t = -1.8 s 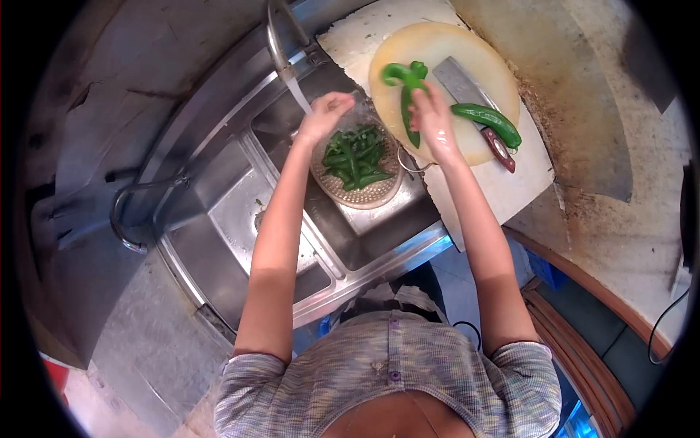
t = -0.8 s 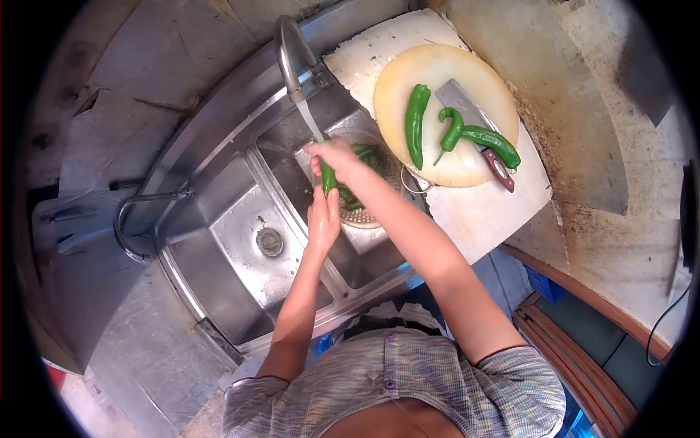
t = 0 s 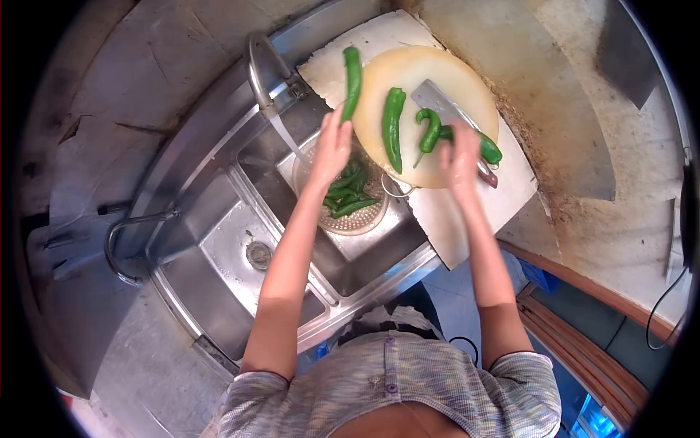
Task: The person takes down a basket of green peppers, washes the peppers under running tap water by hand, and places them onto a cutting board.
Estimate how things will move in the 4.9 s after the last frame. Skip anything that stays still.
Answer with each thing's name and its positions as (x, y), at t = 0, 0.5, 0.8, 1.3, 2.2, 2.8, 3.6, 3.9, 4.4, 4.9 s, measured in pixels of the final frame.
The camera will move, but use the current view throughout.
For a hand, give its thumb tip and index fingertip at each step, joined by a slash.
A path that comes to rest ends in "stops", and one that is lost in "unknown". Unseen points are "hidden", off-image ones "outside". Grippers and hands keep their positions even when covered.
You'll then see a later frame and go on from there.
wide green pepper: (481, 142) (488, 124) (345, 135) (324, 159) (270, 136) (388, 136) (436, 122) stops
slender curved green pepper: (352, 83) (385, 99) stops
medium green pepper: hidden hidden hidden hidden hidden hidden (321, 165) (329, 174) (325, 156) (357, 175)
left hand: (346, 122)/(343, 107) (325, 132)/(325, 126) (320, 136)/(324, 128) (300, 125)/(307, 134) (285, 152)/(280, 143) (299, 122)/(310, 125) (329, 160)/(332, 173) (317, 140)/(326, 149) (339, 168)/(339, 169) (320, 144)/(322, 145)
right hand: (442, 146)/(449, 122) (486, 146)/(498, 135) (352, 162)/(363, 132) (332, 157)/(322, 152) (288, 126)/(279, 135) (396, 149)/(402, 138) (348, 193)/(349, 186) (334, 186)/(329, 194) (348, 158)/(332, 169) (373, 198)/(387, 204)

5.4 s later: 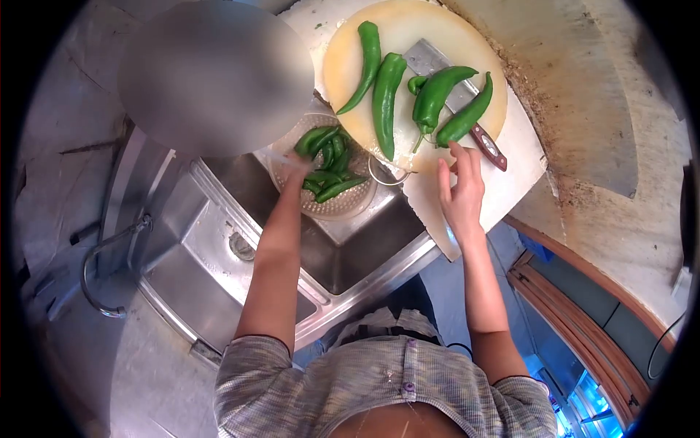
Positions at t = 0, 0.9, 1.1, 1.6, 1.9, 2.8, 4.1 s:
long green pepper with bent tip: hidden (266, 199) (261, 185) (253, 162) (284, 173) (471, 91) (471, 91)
left hand: (309, 159)/(294, 154) (282, 221)/(286, 210) (265, 205)/(287, 198) (271, 147)/(279, 148) (241, 116)/(257, 125) (317, 162)/(305, 146) (249, 98)/(262, 107)
right hand: (441, 163)/(448, 146) (263, 98)/(258, 120) (247, 123)/(248, 139) (285, 182)/(296, 164) (297, 196)/(311, 185) (455, 153)/(468, 130) (310, 194)/(323, 191)

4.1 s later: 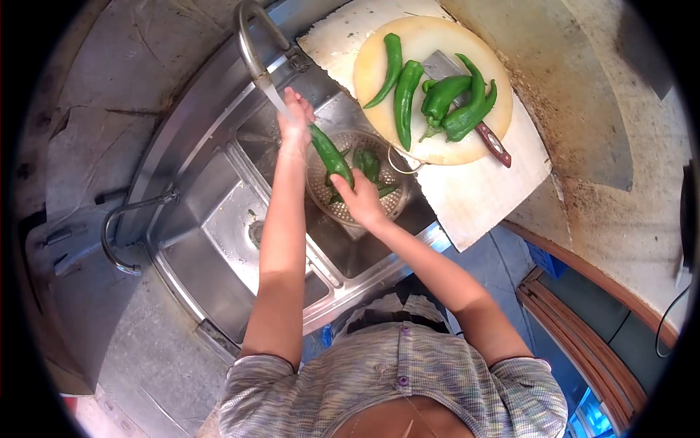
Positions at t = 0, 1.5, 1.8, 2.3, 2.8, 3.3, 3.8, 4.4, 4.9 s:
large dark green pepper: (329, 152) (443, 119) (456, 98) stops
tapered dark green pepper: hidden hidden hidden hidden (314, 127) (325, 143) (302, 134) (439, 71) (435, 76)
left hand: (290, 89)/(300, 97) (326, 117)/(332, 124) (335, 154)/(330, 156) (339, 173)/(331, 173) (323, 141)/(337, 148) (292, 99)/(303, 106) (300, 119)/(310, 124) (335, 130)/(338, 132) (352, 194)/(346, 186)
right hand: (336, 174)/(347, 175) (445, 162)/(461, 129) (449, 137)/(466, 112) (426, 171)/(427, 155) (327, 144)/(324, 150) (340, 163)/(344, 146) (326, 156)/(329, 136) (448, 110)/(463, 88) (420, 144)/(423, 124)

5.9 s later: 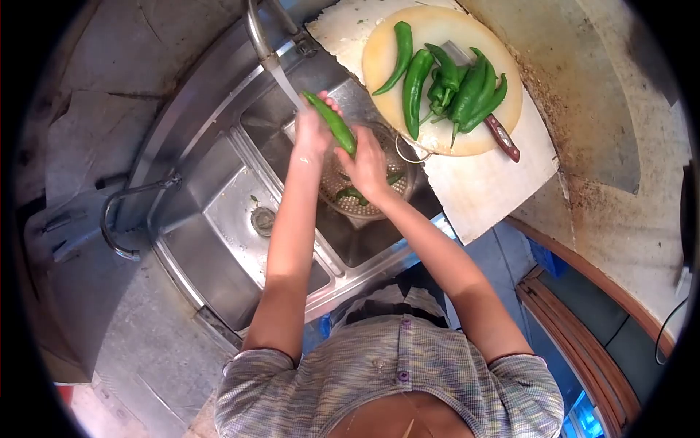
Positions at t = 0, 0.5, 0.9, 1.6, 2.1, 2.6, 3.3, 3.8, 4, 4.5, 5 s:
light green pepper: (332, 123) (348, 127) (425, 70) (412, 69) stops
pointed green pepper: hidden hidden hidden hidden (326, 125) (340, 133) (434, 62) stops
crescent-shaped green pepper: hidden hidden hidden hidden hidden hidden hidden hidden hidden (342, 149) (313, 125)
left hand: (304, 93)/(326, 96) (332, 92)/(331, 95) (343, 136)/(345, 135) (365, 160)/(358, 158) (324, 123)/(332, 124) (317, 94)/(318, 98) (352, 158)/(348, 156) (357, 186)/(346, 177) (359, 181)/(349, 172) (336, 137)/(342, 142) (298, 119)/(310, 136)
right hand: (341, 148)/(352, 131) (362, 153)/(374, 142) (418, 103)/(443, 84) (417, 172)/(421, 159) (332, 146)/(332, 144) (350, 143)/(343, 159) (423, 127)/(438, 104) (428, 167)/(427, 155) (428, 170)/(427, 158) (410, 170)/(408, 162) (318, 128)/(325, 116)

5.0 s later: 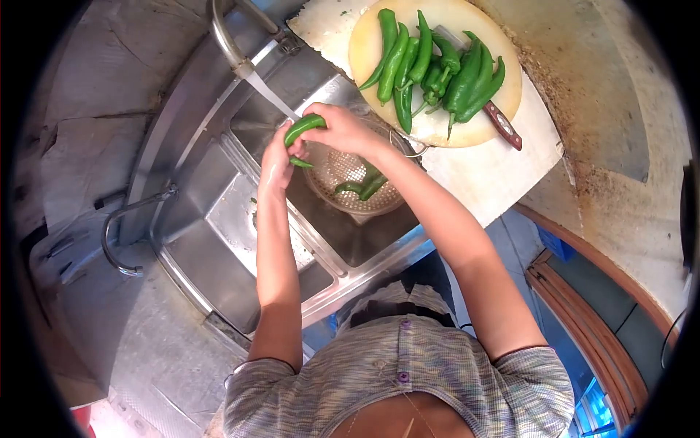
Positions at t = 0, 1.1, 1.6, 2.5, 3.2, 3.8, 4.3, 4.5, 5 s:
crescent-shaped green pepper: (300, 127) (360, 74) (511, 85) stops
short wrinkled green pepper: hidden hidden hidden (329, 126) (300, 110) (352, 82) (449, 35) (445, 23) (445, 23)
short slim green pepper: hidden hidden hidden hidden hidden hidden hidden (359, 147) (325, 136)
left hand: (286, 121)/(299, 138) (327, 110)/(333, 90) (360, 167)/(354, 161) (321, 128)/(330, 134) (283, 131)/(305, 134) (310, 97)/(321, 101) (355, 152)/(355, 155) (372, 159)/(358, 156) (322, 129)/(332, 134)
right hand: (305, 130)/(312, 116) (380, 86)/(388, 79) (509, 101)/(508, 115) (410, 143)/(408, 133) (278, 101)/(282, 114) (363, 73)/(363, 59) (446, 38)/(467, 36) (475, 49)/(486, 41) (404, 111)/(400, 97)

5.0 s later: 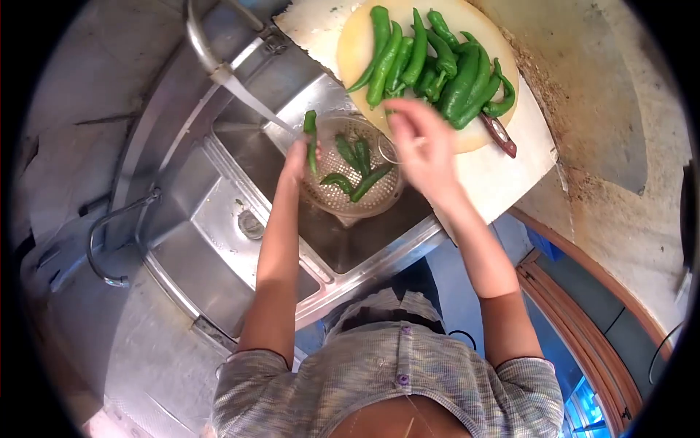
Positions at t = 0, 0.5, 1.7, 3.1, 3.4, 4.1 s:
short slim green pepper: (311, 138) (299, 149) (444, 20) (455, 30) stops
short tapered green pepper: (348, 152) (348, 152) (348, 152) (282, 104) (268, 145) (344, 44)
left hand: (308, 131)/(318, 136) (282, 141)/(308, 157) (327, 130)/(329, 128) (279, 112)/(299, 118) (264, 150)/(287, 157) (277, 103)/(293, 116)
right hand: (395, 119)/(391, 103) (269, 105)/(277, 113) (447, 44)/(448, 28) (268, 107)/(277, 102) (236, 98)/(248, 122) (343, 25)/(342, 20)

